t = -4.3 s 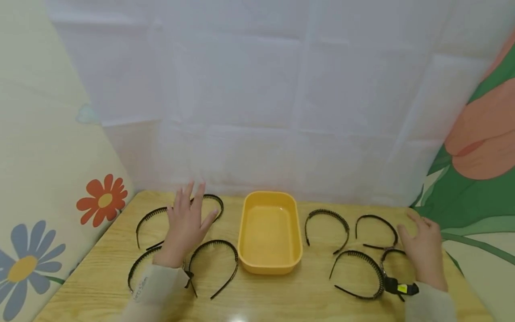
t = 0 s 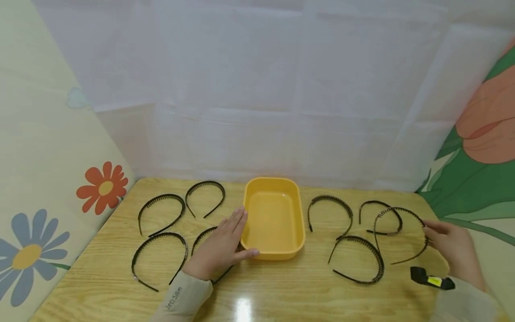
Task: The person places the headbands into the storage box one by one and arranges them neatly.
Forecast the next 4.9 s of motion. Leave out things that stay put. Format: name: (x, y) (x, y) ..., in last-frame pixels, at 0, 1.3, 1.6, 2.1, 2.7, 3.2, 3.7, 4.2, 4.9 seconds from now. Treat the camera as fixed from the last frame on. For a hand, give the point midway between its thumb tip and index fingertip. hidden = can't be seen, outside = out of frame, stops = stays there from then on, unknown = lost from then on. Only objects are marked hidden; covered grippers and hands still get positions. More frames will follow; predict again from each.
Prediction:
thin black headband: (401, 234) (342, 210) (330, 209) (309, 209) (288, 204) (278, 206) (274, 211) (271, 217) (271, 221)
right hand: (405, 223) (347, 203) (334, 202) (313, 200) (289, 193) (277, 191) (270, 194) (265, 200) (263, 200)

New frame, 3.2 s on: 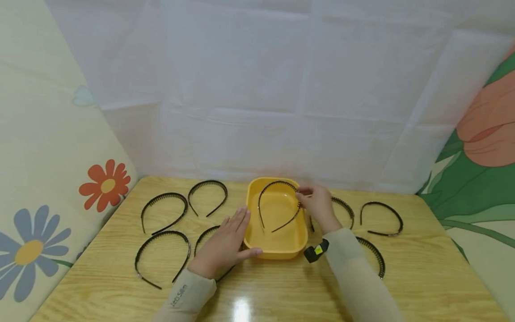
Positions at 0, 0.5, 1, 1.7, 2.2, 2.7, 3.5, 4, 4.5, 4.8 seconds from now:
thin black headband: (280, 206) (276, 211) (273, 216) stops
right hand: (279, 191) (272, 194) (267, 200) (266, 200) (299, 210) (337, 218) (357, 246) (361, 251) (361, 245) (358, 240)

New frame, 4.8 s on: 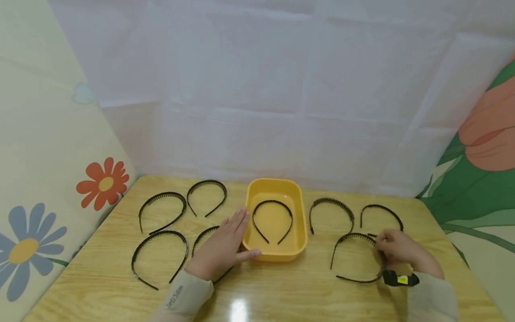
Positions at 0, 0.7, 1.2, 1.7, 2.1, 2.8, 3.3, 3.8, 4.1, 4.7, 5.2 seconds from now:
black toothed headband: (357, 258) (352, 248) (346, 239) (342, 232) (337, 226) (317, 215) (298, 208) (289, 208) (284, 209) (274, 215) (272, 220)
right hand: (357, 242) (348, 227) (344, 221) (342, 214) (337, 210) (319, 203) (301, 194) (287, 189) (280, 189) (267, 193) (265, 198)

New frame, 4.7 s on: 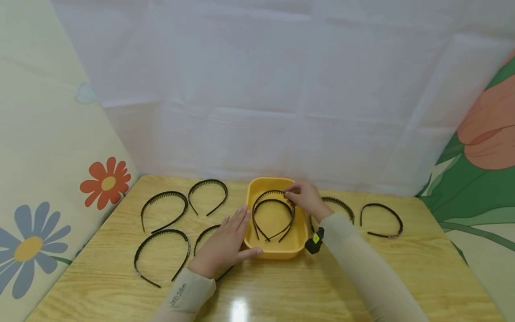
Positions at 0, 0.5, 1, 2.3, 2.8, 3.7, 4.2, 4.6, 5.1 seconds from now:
right hand: (268, 192) (265, 197) (266, 198) (335, 192) (371, 198) (391, 223) (383, 229) (384, 231) (385, 235)

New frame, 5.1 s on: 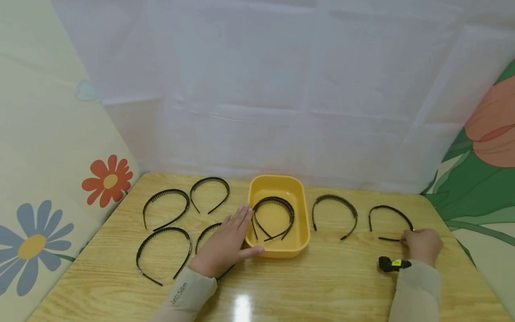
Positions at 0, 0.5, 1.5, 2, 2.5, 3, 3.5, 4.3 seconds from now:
black headband with pink ornament: (391, 224) (390, 228) (382, 223) (385, 217) (372, 208) (356, 202) (344, 198) (312, 200)
right hand: (388, 233) (390, 233) (383, 224) (383, 217) (373, 209) (357, 200) (348, 197) (316, 198)

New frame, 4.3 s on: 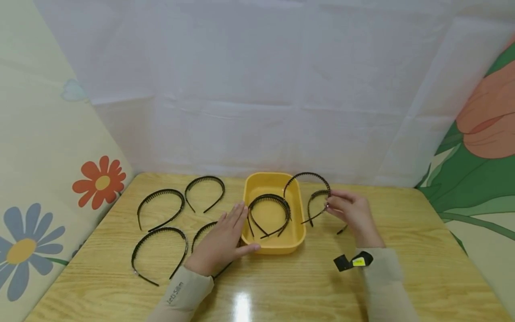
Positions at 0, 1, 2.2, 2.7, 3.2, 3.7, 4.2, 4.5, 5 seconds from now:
black headband with pink ornament: (307, 197) (280, 205) (272, 213) (273, 219) stops
right hand: (312, 194) (283, 203) (272, 206) (276, 206) (288, 195) (310, 189) (330, 191) (335, 195) (339, 203)

